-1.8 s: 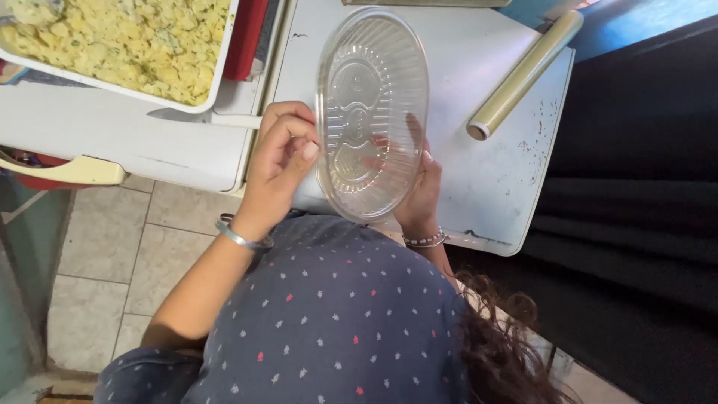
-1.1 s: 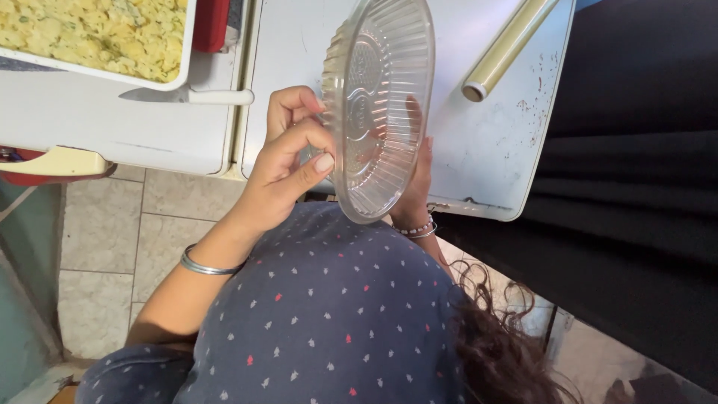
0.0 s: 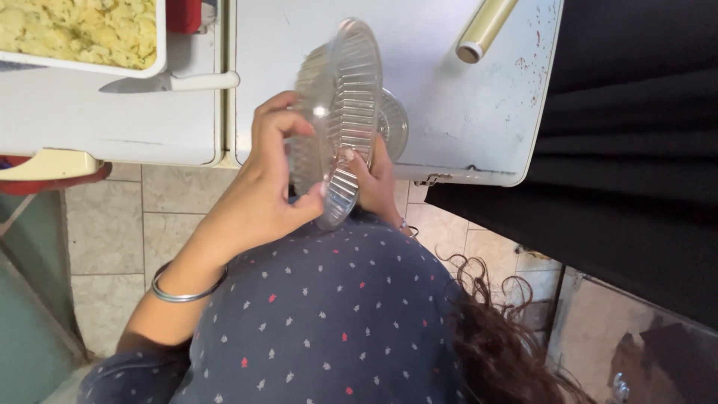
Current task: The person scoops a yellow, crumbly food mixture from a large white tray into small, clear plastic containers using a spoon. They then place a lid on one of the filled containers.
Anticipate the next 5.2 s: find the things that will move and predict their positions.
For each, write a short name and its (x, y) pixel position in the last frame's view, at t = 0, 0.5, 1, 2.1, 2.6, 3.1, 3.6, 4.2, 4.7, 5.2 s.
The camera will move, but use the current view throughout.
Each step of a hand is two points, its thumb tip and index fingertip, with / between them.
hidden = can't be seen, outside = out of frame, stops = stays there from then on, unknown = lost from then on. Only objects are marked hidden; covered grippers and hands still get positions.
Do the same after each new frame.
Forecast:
clear oval plastic container: (346, 123) (381, 132) (497, 127) (292, 20) outside (190, 38) (188, 26) outside outside outside
clear oval plastic container: (311, 129) (351, 126) (360, 94) (380, 95) stops
left hand: (320, 187)/(309, 136) (337, 162)/(318, 108) (328, 118)/(314, 74) outside outside unknown
right hand: (348, 150)/(351, 130) (406, 159)/(408, 133) (478, 170)/(488, 145) (301, 77)/(297, 40) (259, 23)/(256, 0) (221, 90)/(228, 55) (212, 84)/(220, 45) (199, 46)/(192, 12) (214, 5)/outside outside

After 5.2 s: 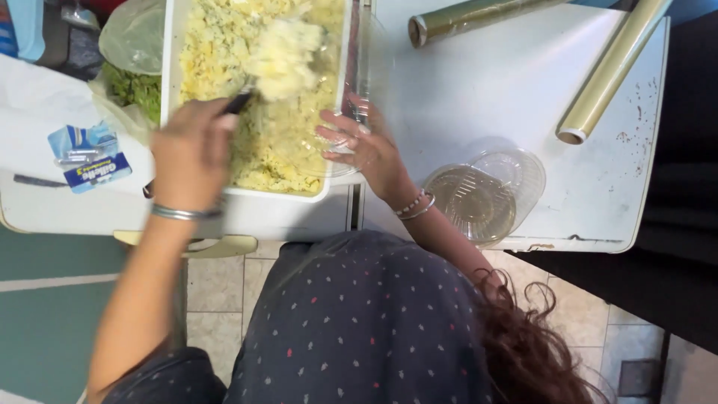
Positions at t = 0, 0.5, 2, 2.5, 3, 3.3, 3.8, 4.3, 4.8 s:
clear oval plastic container: (328, 95) (351, 108) (365, 101) (362, 113) (371, 101) (368, 89) (373, 93) (396, 78) (335, 81)
black-handled metal spoon: (243, 98) (331, 118) (190, 24) (227, 27) (256, 29) (258, 38) (266, 46) (243, 39) (298, 63)
left hand: (231, 117)/(232, 102) (302, 148)/(305, 130) (176, 28)/(174, 27) unknown
right hand: (362, 132)/(357, 96) (375, 151)/(368, 109) (403, 138)/(383, 108) (409, 158)/(377, 130) (413, 154)/(384, 129) (405, 135)/(381, 115) (409, 140)/(385, 122) (432, 127)/(410, 106) (394, 97)/(355, 79)

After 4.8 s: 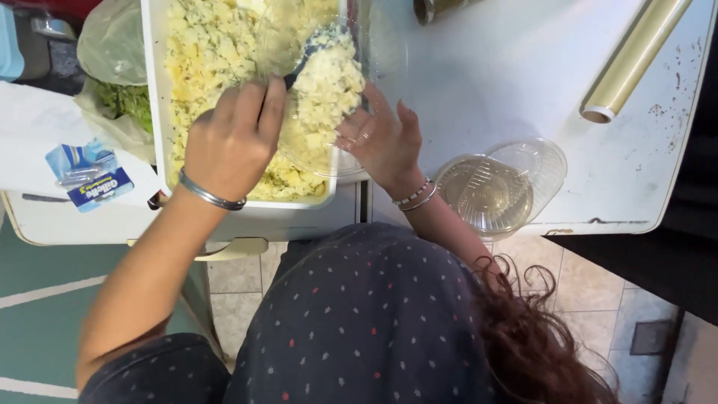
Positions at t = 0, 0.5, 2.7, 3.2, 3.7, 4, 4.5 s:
clear oval plastic container: (334, 88) (339, 91) (425, 93) stops
black-handled metal spoon: (292, 79) (297, 130) hidden (241, 15) (240, 2) (247, 9) (257, 20)
left hand: (279, 88)/(276, 78) (263, 160)/(273, 146) unknown
right hand: (400, 102)/(356, 79) (408, 131)/(374, 96) (424, 111)/(469, 84) (338, 123)/(339, 128) (336, 123)/(332, 101) stops

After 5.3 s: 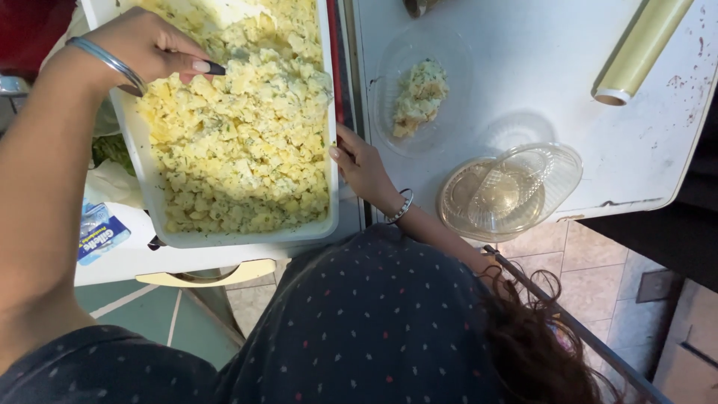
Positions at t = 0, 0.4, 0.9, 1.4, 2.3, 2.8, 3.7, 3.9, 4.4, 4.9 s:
black-handled metal spoon: (219, 70) (187, 77) (226, 113) (404, 100) (364, 116) outside (240, 30) (233, 33) (196, 30) (333, 68)
left hand: (204, 66)/(203, 74) (172, 76)/(176, 85) (215, 120)/(221, 133) (385, 122)/(396, 102) (350, 142)/(352, 130) (181, 5)/outside (225, 34)/(235, 30) (223, 32)/(231, 34) (186, 33)/(170, 45) (316, 62)/(311, 79)
right hand: (332, 147)/(327, 118) (333, 149)/(334, 116) (411, 175)/(416, 155) (433, 162)/(450, 143) (416, 175)/(440, 149) (337, 207)/(338, 162) (335, 195)/(338, 151) (335, 195)/(338, 152) (335, 194)/(338, 150) (359, 205)/(362, 164)

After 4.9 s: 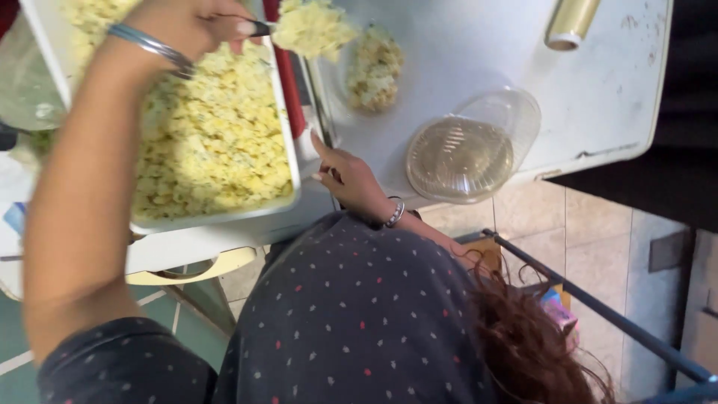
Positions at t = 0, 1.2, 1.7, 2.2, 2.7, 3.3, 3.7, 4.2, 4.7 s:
black-handled metal spoon: (265, 29) outside (166, 33) (177, 50) (167, 72) (108, 94) (215, 85) (352, 56) (348, 62)
left hand: (245, 23)/(245, 43) (55, 8)/(51, 4) (144, 28)/(143, 24) (164, 45)/(168, 49) (150, 66)/(156, 79) (90, 96)/(106, 112) (199, 91)/(215, 110) (340, 72)/(341, 57) (337, 79)/(347, 67)
right hand: (319, 174)/(314, 130) (299, 182)/(291, 154) (296, 182)/(286, 167) (300, 183)/(305, 189) (290, 174)/(300, 183) (290, 146)/(306, 155) (354, 174)/(346, 156) (375, 152)/(383, 129) (366, 149)/(373, 126)

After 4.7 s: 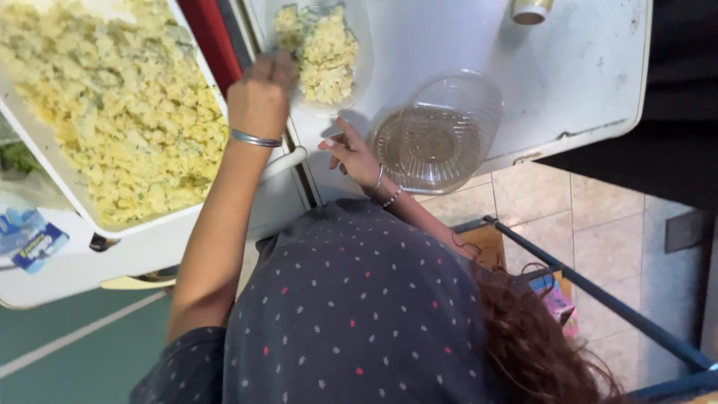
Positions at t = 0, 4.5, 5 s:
black-handled metal spoon: (287, 50) (47, 16) (290, 53)
left hand: (279, 70)/(285, 56) outside (279, 65)/(279, 53)
right hand: (326, 141)/(336, 116) (261, 170)/(264, 172) (324, 166)/(324, 156)

